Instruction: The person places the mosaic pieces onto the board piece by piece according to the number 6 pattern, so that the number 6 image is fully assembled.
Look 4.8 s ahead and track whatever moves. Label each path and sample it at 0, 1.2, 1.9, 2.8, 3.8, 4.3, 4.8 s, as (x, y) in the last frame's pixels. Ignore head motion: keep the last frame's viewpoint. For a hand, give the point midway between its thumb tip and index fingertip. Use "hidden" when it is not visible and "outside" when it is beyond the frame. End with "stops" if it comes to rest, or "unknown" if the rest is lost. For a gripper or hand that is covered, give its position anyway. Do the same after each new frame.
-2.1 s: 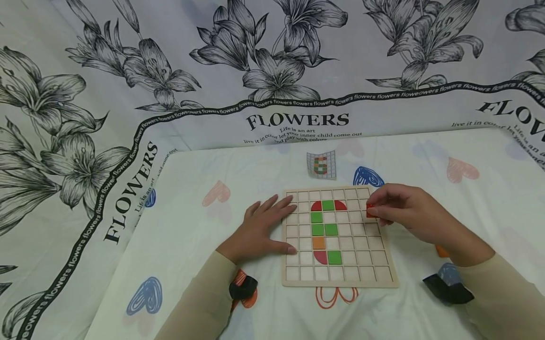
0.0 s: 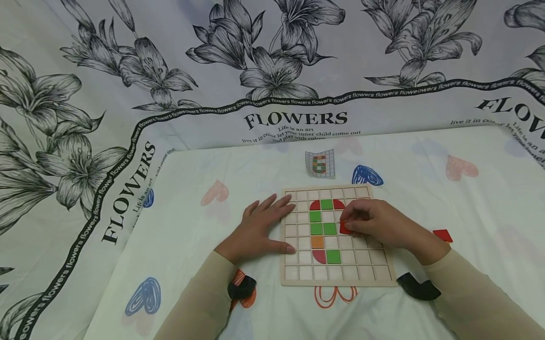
right hand: (340, 225) (337, 221) (348, 194) (378, 187) (421, 207) (429, 232) (428, 238)

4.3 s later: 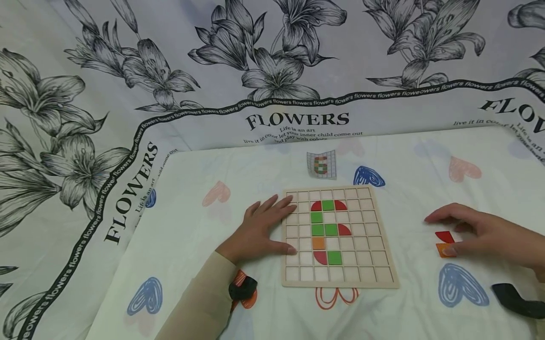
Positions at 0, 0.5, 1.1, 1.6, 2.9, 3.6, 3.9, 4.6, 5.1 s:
orange square mosaic piece: (445, 250) (442, 242) (438, 234) (435, 224) (407, 227) (394, 230) (386, 230) (365, 231) (354, 229)
red quarter-circle mosaic piece: (445, 237) (449, 234) (452, 228) (433, 221) stops
right hand: (432, 234) (430, 239) (432, 234) (431, 223) (408, 226) (394, 229) (385, 229) (362, 232) (350, 228)

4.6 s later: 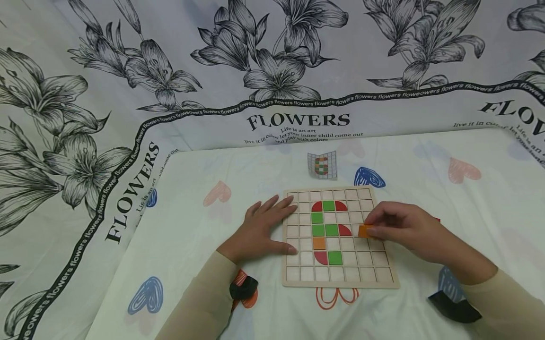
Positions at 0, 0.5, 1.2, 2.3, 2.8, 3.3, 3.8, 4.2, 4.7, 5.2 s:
orange square mosaic piece: (365, 231) (355, 229) (348, 242) stops
right hand: (363, 232) (351, 228) (343, 238) (342, 237) (341, 233) (347, 219) (364, 205) (389, 191) (412, 187) (419, 209)

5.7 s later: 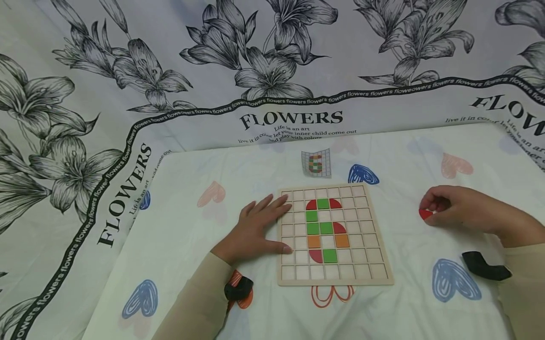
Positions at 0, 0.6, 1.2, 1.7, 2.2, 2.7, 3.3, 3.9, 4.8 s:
red quarter-circle mosaic piece: (426, 214) (425, 204) (416, 199) (407, 199) (389, 207) (377, 215) (364, 226) (347, 248) (343, 253)
right hand: (418, 216) (418, 210) (410, 204) (400, 204) (384, 208) (371, 220) (360, 229) (343, 247) (338, 250)

